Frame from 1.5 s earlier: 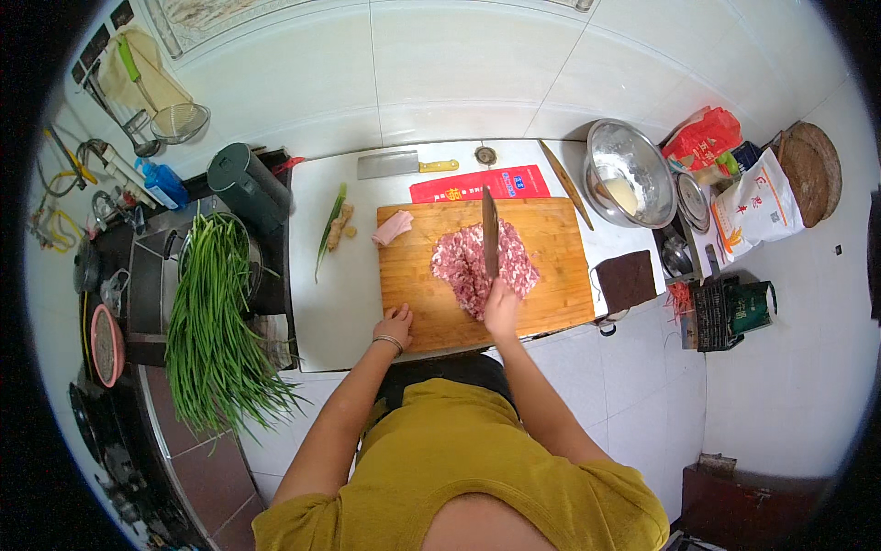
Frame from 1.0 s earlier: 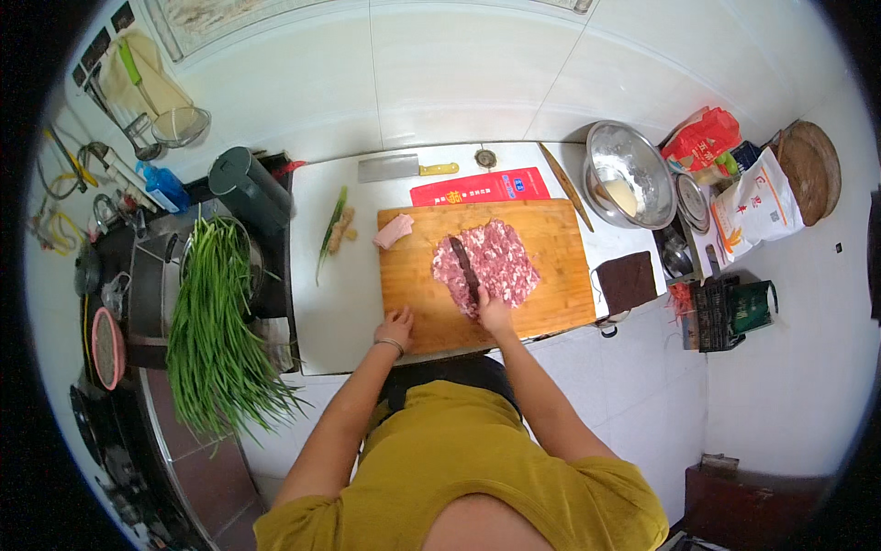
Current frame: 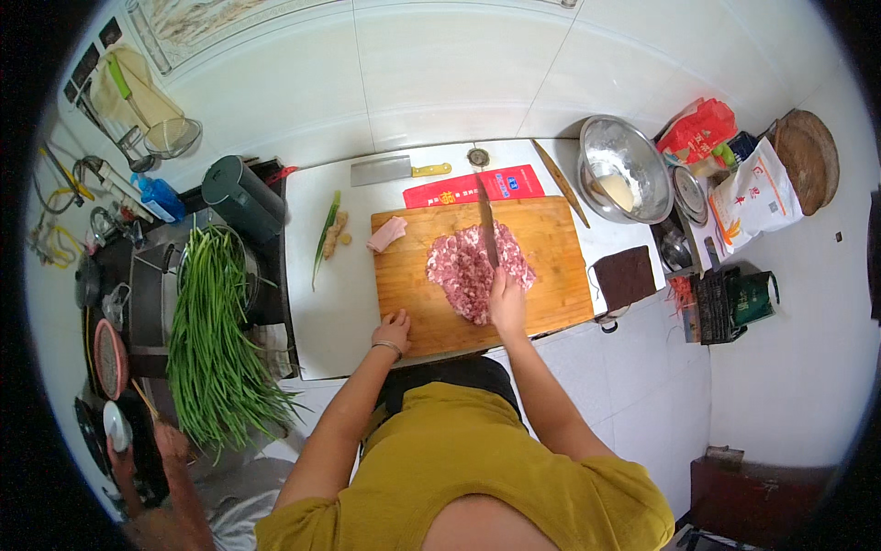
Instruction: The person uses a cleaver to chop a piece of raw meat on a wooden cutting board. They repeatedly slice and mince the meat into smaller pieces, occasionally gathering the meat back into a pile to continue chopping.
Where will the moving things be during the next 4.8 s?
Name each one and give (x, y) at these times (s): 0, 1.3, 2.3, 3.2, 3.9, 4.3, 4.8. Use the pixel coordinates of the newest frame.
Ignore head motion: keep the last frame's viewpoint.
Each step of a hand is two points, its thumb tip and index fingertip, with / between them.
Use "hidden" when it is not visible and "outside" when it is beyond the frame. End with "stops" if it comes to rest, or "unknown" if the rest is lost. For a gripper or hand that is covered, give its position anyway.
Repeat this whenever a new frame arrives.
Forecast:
dark cleaver with black handle: (489, 231) (488, 266) (531, 230) (501, 279) (530, 275) (515, 283) (515, 279)
right hand: (493, 273)/(494, 283) (507, 280)/(507, 293) (532, 269)/(523, 284) (519, 297)/(518, 308) (531, 302)/(524, 320) stops

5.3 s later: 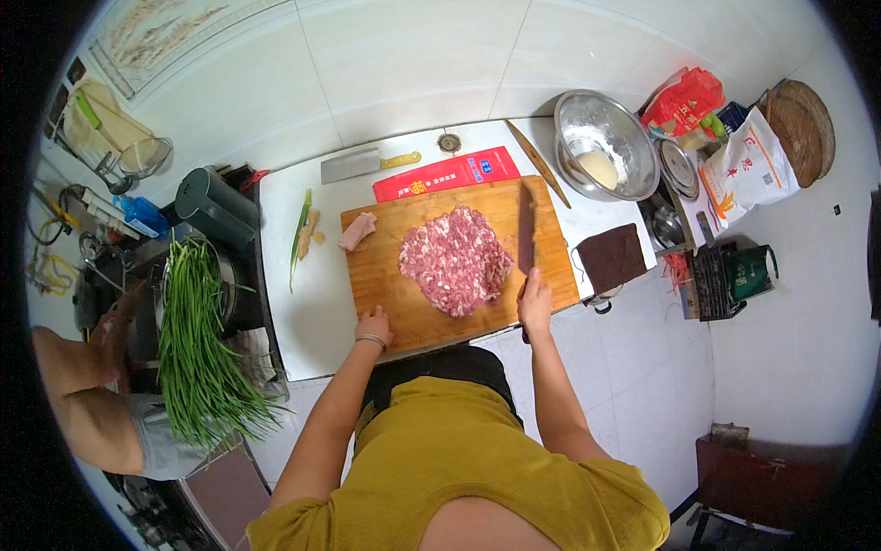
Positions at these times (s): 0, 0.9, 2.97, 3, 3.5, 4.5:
dark cleaver with black handle: (526, 237) (514, 256) (494, 225) (498, 217) (518, 225) (484, 232)
right hand: (525, 274)/(514, 293) (528, 271)/(523, 287) (511, 252)/(503, 265) (511, 252)/(504, 264) (514, 260)/(506, 274) (499, 262)/(498, 274)

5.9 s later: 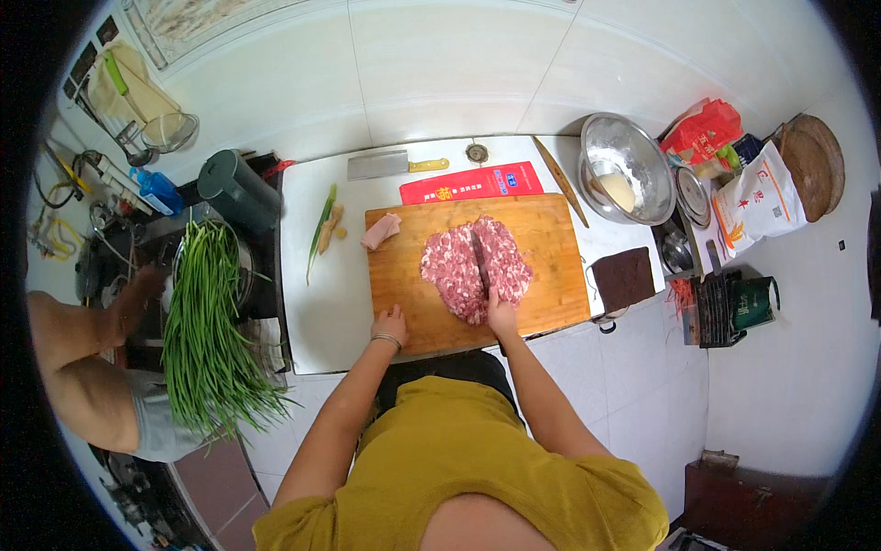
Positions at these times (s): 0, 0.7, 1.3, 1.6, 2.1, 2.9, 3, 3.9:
dark cleaver with black handle: (482, 266) (515, 244) (483, 255) (478, 270) (487, 245) (475, 243) (484, 254) (458, 268)
right hand: (502, 280)/(500, 289) (514, 277)/(504, 288) (497, 279)/(496, 291) (494, 288)/(498, 294) (500, 273)/(498, 289) (489, 276)/(487, 296) (488, 287)/(485, 301) (479, 286)/(480, 301)

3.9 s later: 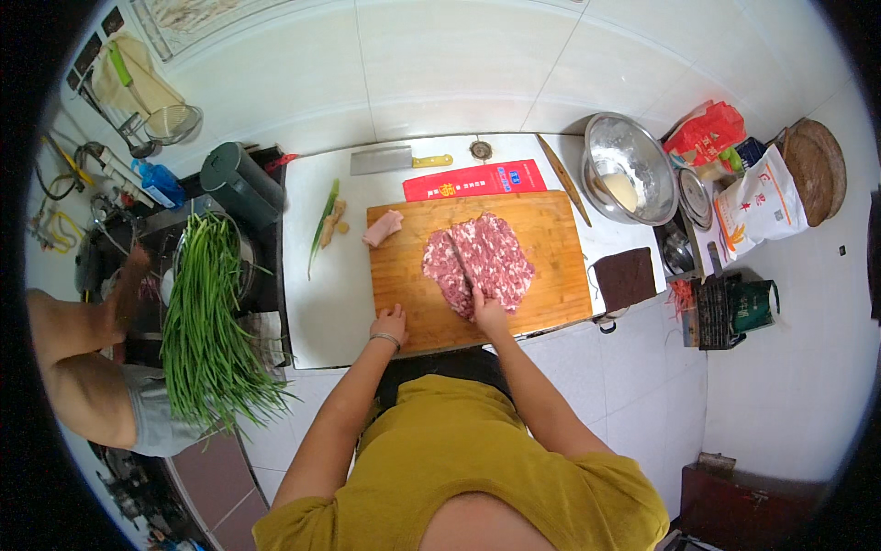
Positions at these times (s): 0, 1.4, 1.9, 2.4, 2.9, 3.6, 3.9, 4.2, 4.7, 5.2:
dark cleaver with black handle: (461, 266) (478, 237) (475, 268) (452, 250) (453, 239) (442, 242) (427, 260) (424, 278) (432, 253) (444, 262)
right hand: (482, 284)/(482, 300) (482, 274)/(480, 288) (487, 287)/(490, 302) (471, 279)/(471, 294) (458, 278)/(460, 295) (456, 280)/(455, 294) (448, 289)/(454, 307) (445, 301)/(451, 313) (444, 291)/(448, 302) (454, 295)/(454, 306)

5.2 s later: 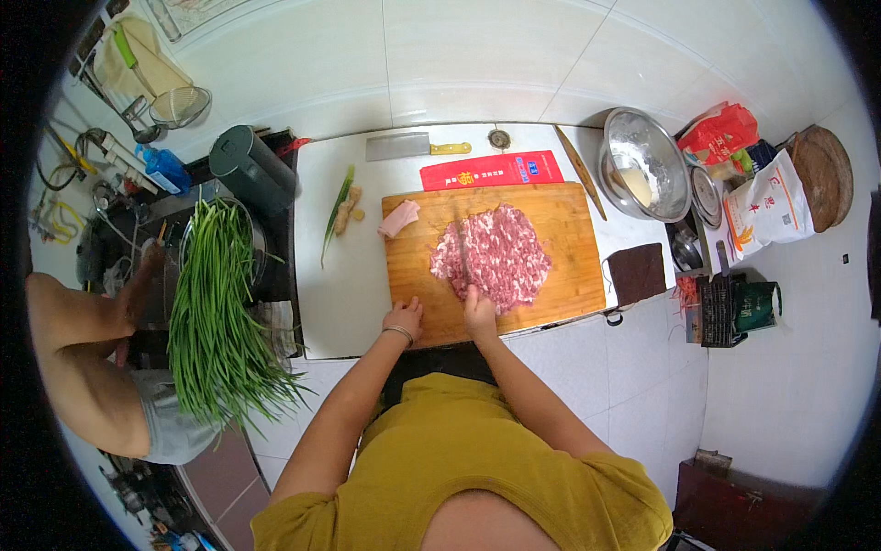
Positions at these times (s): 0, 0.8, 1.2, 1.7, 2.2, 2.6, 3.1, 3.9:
dark cleaver with black handle: (463, 251) (464, 263) (474, 260) (484, 247) (531, 222) (527, 220) (527, 246) (542, 253)
right hand: (473, 285)/(471, 295) (482, 283)/(482, 294) (493, 282)/(496, 292) (501, 273)/(503, 290) (530, 265)/(522, 276) (535, 258)/(527, 270) (533, 267)/(528, 281) (556, 273)/(542, 285)

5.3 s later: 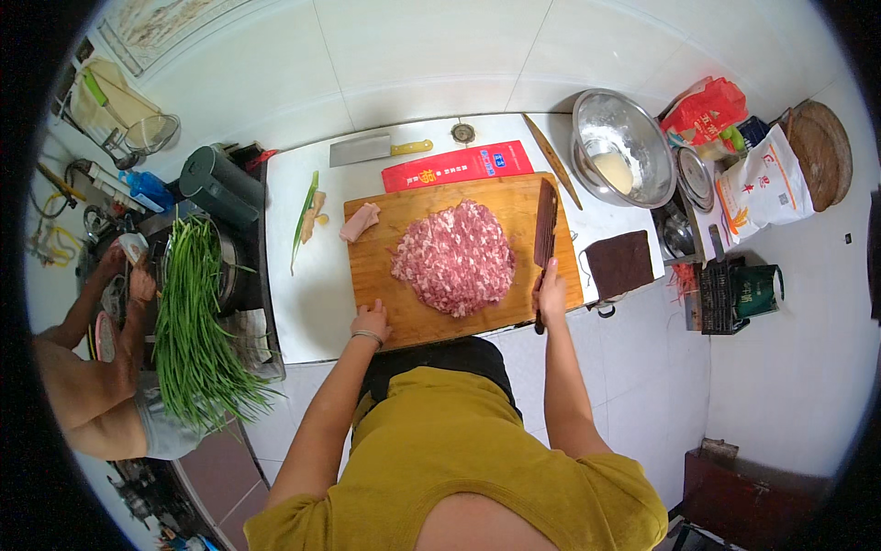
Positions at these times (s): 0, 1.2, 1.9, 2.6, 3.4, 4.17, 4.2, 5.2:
dark cleaver with black handle: (545, 231) (526, 225) (489, 231) (474, 256) (460, 249) (473, 232) (477, 224) (456, 335)
right hand: (546, 264)/(533, 287) (524, 262)/(511, 280) (500, 263)/(496, 284) (488, 277)/(489, 287) (476, 275)/(479, 296) (490, 258)/(491, 278) (493, 256)/(490, 276) (477, 359)/(495, 360)

